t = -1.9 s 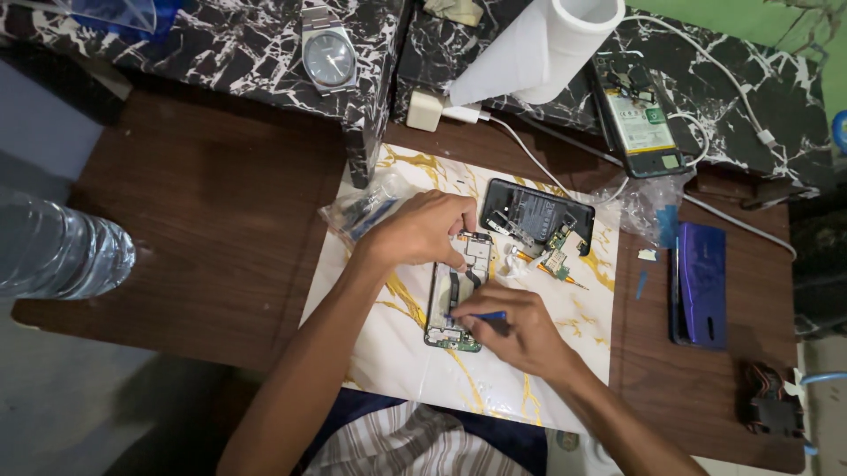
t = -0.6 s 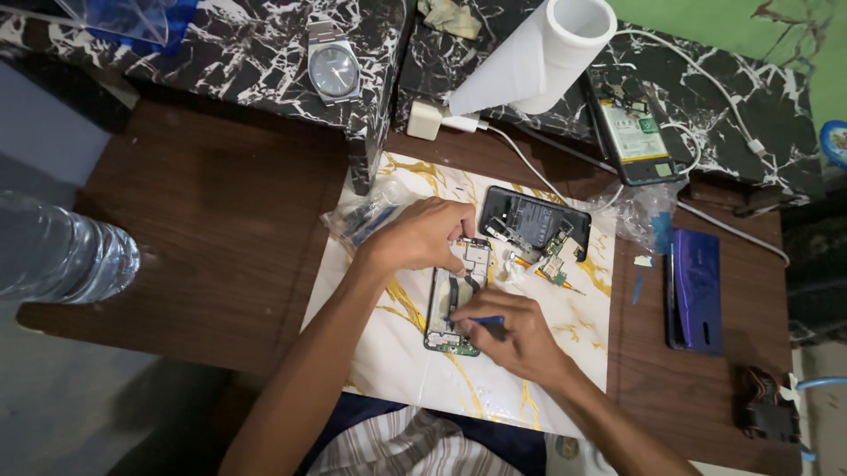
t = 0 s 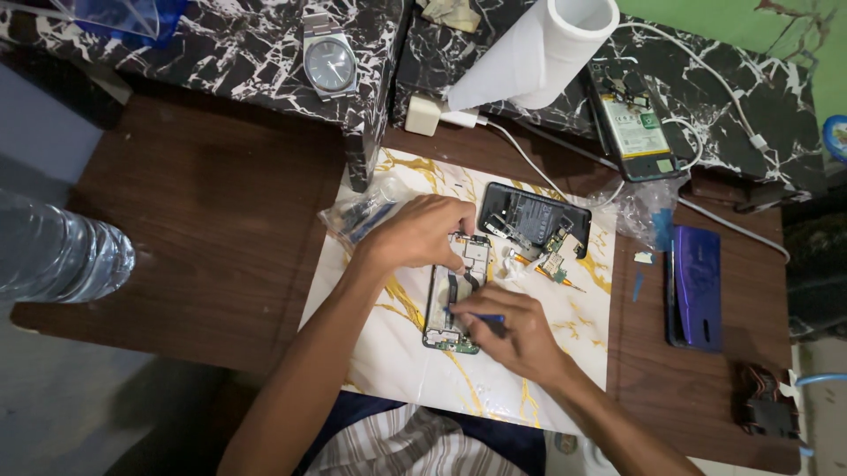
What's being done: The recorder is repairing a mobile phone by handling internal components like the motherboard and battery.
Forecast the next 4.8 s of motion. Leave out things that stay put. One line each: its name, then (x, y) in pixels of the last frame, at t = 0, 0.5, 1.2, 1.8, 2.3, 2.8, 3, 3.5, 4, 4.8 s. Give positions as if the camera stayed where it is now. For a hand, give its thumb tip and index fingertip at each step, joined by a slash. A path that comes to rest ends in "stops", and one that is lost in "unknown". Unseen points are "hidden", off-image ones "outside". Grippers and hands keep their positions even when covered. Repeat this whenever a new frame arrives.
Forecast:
blue plastic pry tool: (482, 316) (479, 322) (480, 322) (480, 323) (481, 317) (499, 293) (493, 299) (494, 300) (501, 289) (500, 304)
right hand: (465, 322)/(453, 312) (464, 324)/(453, 314) (462, 323)/(452, 312) (461, 322)/(451, 311) (461, 322)/(452, 313) (484, 298)/(476, 296) (475, 302)/(475, 296) (478, 302)/(475, 302) (490, 298)/(482, 295) (488, 310)/(484, 302)

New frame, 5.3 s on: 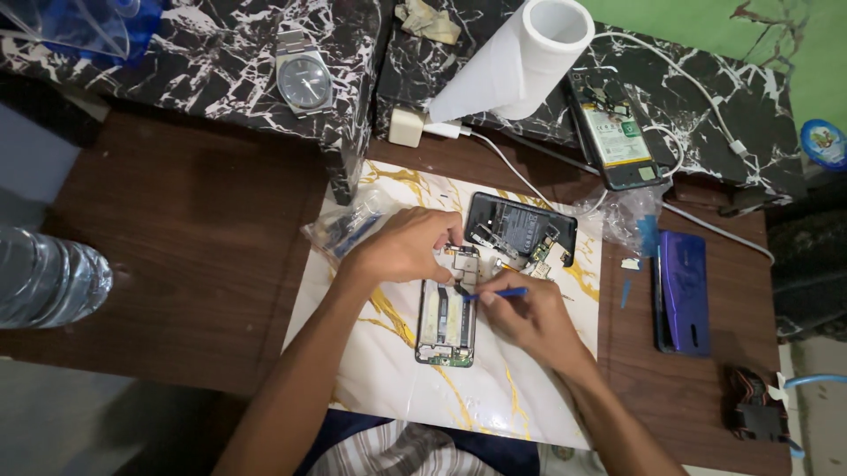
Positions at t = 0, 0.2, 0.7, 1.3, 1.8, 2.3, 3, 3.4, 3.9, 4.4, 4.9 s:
blue plastic pry tool: (502, 294) (492, 302) (491, 301) (490, 305) (515, 278) hidden hidden hidden hidden hidden hidden
left hand: (446, 282)/(451, 244) (448, 283)/(451, 245) (447, 284)/(450, 245) (447, 283)/(450, 245) (451, 287)/(450, 247) (442, 278)/(446, 268) stops
right hand: (486, 300)/(480, 299) (481, 306)/(476, 299) (476, 303)/(466, 292) (475, 311)/(469, 307) (501, 288)/(516, 302) (477, 297)/(475, 277) (463, 287)/(463, 279) (465, 287)/(465, 280) (465, 289)/(464, 279) (470, 290)/(469, 283) (474, 293)/(476, 287)

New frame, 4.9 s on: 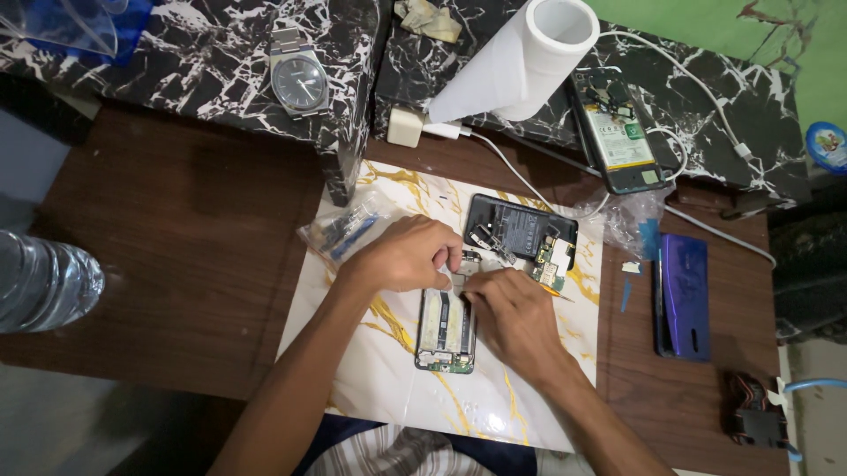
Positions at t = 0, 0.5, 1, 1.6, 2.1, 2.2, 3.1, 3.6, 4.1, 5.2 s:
left hand: (440, 289)/(442, 272) (440, 290)/(442, 272) (446, 293)/(448, 280) (451, 293)/(457, 288) (445, 294)/(453, 287) (444, 293)/(453, 287) (442, 295)/(443, 283) (445, 292)/(444, 279) (445, 293)/(441, 277) (461, 275)/(449, 270)
right hand: (472, 299)/(474, 293) (477, 301)/(477, 293) (475, 300)/(478, 295) (476, 310)/(472, 290) (476, 313)/(470, 301) (479, 310)/(470, 302) (482, 317)/(477, 302) (475, 322)/(459, 295) (478, 324)/(464, 302) (457, 333)/(477, 329)

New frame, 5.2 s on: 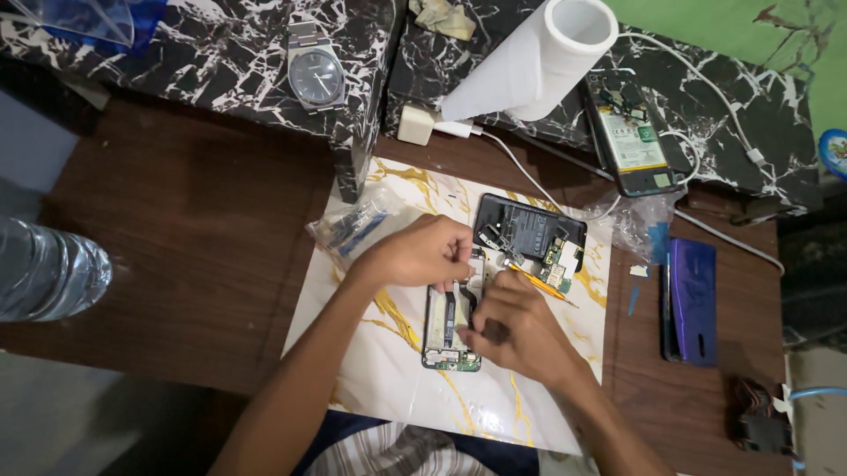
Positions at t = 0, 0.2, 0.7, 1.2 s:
right hand: (464, 333)/(484, 329) (464, 328)/(486, 330) (497, 308)/(506, 311) (521, 328)/(524, 308)

